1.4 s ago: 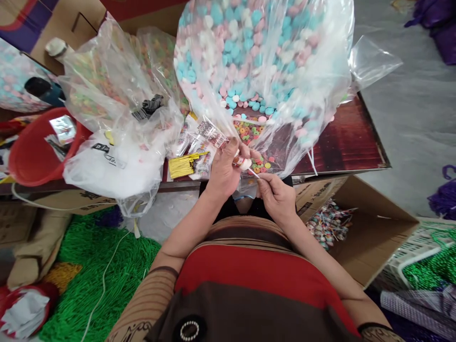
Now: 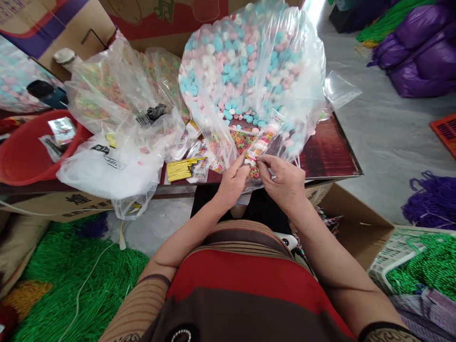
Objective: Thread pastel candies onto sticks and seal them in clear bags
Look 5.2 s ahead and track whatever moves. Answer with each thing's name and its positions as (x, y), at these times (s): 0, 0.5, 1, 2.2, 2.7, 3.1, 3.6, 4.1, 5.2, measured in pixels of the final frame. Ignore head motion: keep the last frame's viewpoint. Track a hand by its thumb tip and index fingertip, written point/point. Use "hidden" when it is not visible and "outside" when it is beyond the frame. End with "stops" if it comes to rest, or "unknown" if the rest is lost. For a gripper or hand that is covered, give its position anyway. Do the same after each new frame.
candy skewer in a clear printed bag: (260, 145) (257, 149) (258, 155) (251, 152) (251, 155) (259, 158) (260, 156) (261, 160) (257, 157)
right hand: (260, 161)/(256, 161) (258, 163)/(256, 165) (261, 171)/(257, 171) (255, 167)/(255, 166) (252, 174)/(253, 174) (256, 174)/(257, 174) (258, 175)/(260, 177) (257, 178)/(258, 179) (259, 173)/(256, 174)

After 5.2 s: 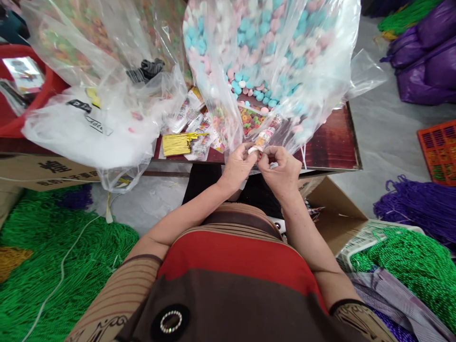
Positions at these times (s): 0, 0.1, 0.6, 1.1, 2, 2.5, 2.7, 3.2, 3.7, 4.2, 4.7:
candy skewer in a clear printed bag: (264, 138) (265, 137) (269, 141) (263, 136) (266, 142) (256, 119) (261, 121) (250, 120) (254, 127) (266, 136) (263, 134)
left hand: (257, 151)/(257, 145) (257, 150)/(256, 144) (262, 151)/(259, 159) (256, 151)/(256, 147) (257, 153)/(256, 146) (252, 138)/(251, 135) (255, 140)/(252, 139) (246, 147)/(245, 147) (256, 160)/(251, 157) (261, 165)/(255, 164) (257, 168)/(248, 146)
right hand: (265, 156)/(261, 157) (263, 156)/(260, 159) (268, 158)/(265, 158) (268, 156)/(266, 152) (264, 159)/(259, 163) (252, 163)/(250, 159) (240, 167)/(237, 166) (249, 169)/(243, 162) (257, 173)/(252, 152) (258, 180)/(256, 157) (257, 180)/(253, 156)

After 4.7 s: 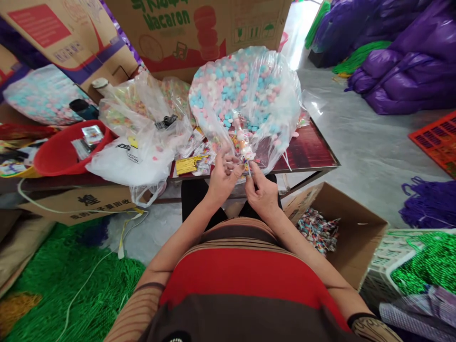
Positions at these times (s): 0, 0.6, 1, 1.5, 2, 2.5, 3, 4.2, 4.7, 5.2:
candy skewer in a clear printed bag: (244, 144) (225, 154) (238, 156) (243, 159) (243, 154) (242, 153) (239, 150) (237, 151) (231, 156) (225, 161)
left hand: (242, 165)/(236, 154) (229, 167)/(230, 172) (240, 169)/(238, 177) (242, 172)/(242, 165) (237, 166)/(236, 164) (236, 165)/(232, 163) (232, 161)/(229, 167) (236, 163)/(235, 170) (238, 172)/(238, 178) (225, 151)/(227, 155)
right hand: (247, 178)/(243, 162) (237, 167)/(231, 169) (243, 170)/(236, 170) (248, 173)/(245, 177) (243, 170)/(240, 164) (243, 167)/(241, 169) (241, 165)/(241, 163) (236, 165)/(238, 154) (238, 164)/(239, 158) (236, 167)/(237, 163)

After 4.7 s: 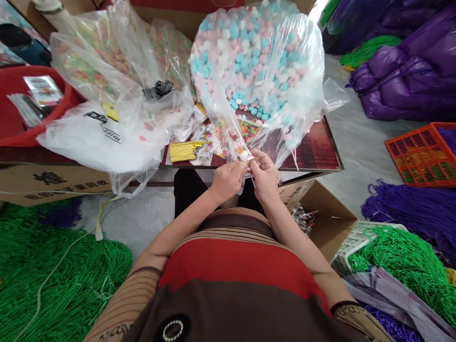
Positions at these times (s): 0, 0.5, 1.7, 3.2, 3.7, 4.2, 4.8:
candy skewer in a clear printed bag: (240, 147) (234, 153) (227, 151) (219, 141) (229, 136) (242, 128) (243, 133)
left hand: (249, 169)/(244, 173) (238, 142)/(238, 147) (230, 139)/(227, 146) (221, 123)/(222, 131) (233, 136)/(240, 145) (240, 149)/(236, 152) (247, 158)/(237, 154)
right hand: (248, 158)/(248, 151) (248, 164)/(247, 156) (244, 166)/(244, 168) (239, 169)/(232, 178) (237, 163)/(233, 175) (244, 162)/(236, 162) (248, 163)/(243, 155)

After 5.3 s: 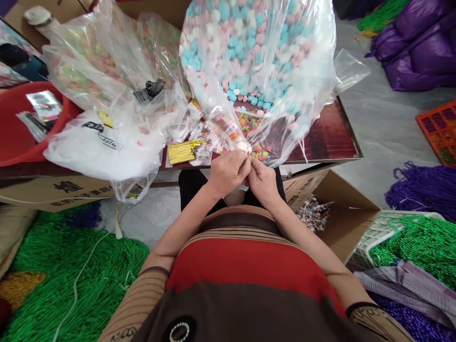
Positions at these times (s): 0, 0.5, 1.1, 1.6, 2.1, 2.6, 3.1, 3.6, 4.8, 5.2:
candy skewer in a clear printed bag: (232, 134) (222, 140) (227, 143) (225, 145) (225, 146) (224, 144) (216, 145) (222, 144) (225, 149) (221, 145)
left hand: (248, 157)/(242, 164) (219, 131)/(224, 133) (229, 138)/(233, 135) (222, 136)/(227, 135) unknown
right hand: (246, 160)/(239, 159) (252, 160)/(247, 156) (243, 164)/(242, 164) (240, 161)/(244, 164) (244, 159)/(247, 164) (231, 170)/(239, 174) (245, 163)/(248, 163) (239, 161)/(237, 162) (253, 157)/(246, 155) (242, 161)/(241, 167)

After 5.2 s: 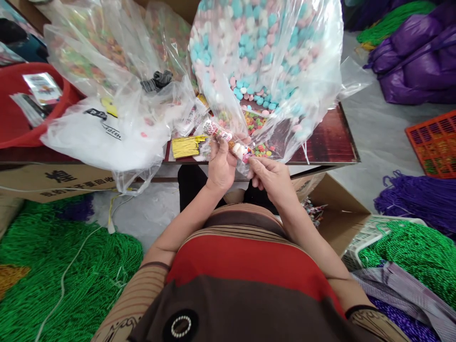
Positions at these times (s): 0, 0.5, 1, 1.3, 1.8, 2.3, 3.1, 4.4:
candy skewer in a clear printed bag: (228, 141) (229, 142) (228, 143) (226, 137) (250, 127) (246, 132) (263, 145) (259, 150)
left hand: (221, 133)/(226, 130) (226, 136)/(230, 135) (221, 135)/(228, 138) (218, 122)/(227, 127) (251, 151)/(242, 163) (240, 134)/(247, 137) (264, 168)/(261, 163) (253, 166)/(243, 179)
right hand: (249, 158)/(247, 164) (248, 155)/(251, 162) (247, 161)/(253, 168) (248, 169)/(249, 167) (252, 164)/(248, 170) (250, 165)/(244, 170) (273, 131)/(271, 119) (270, 131)/(270, 124)

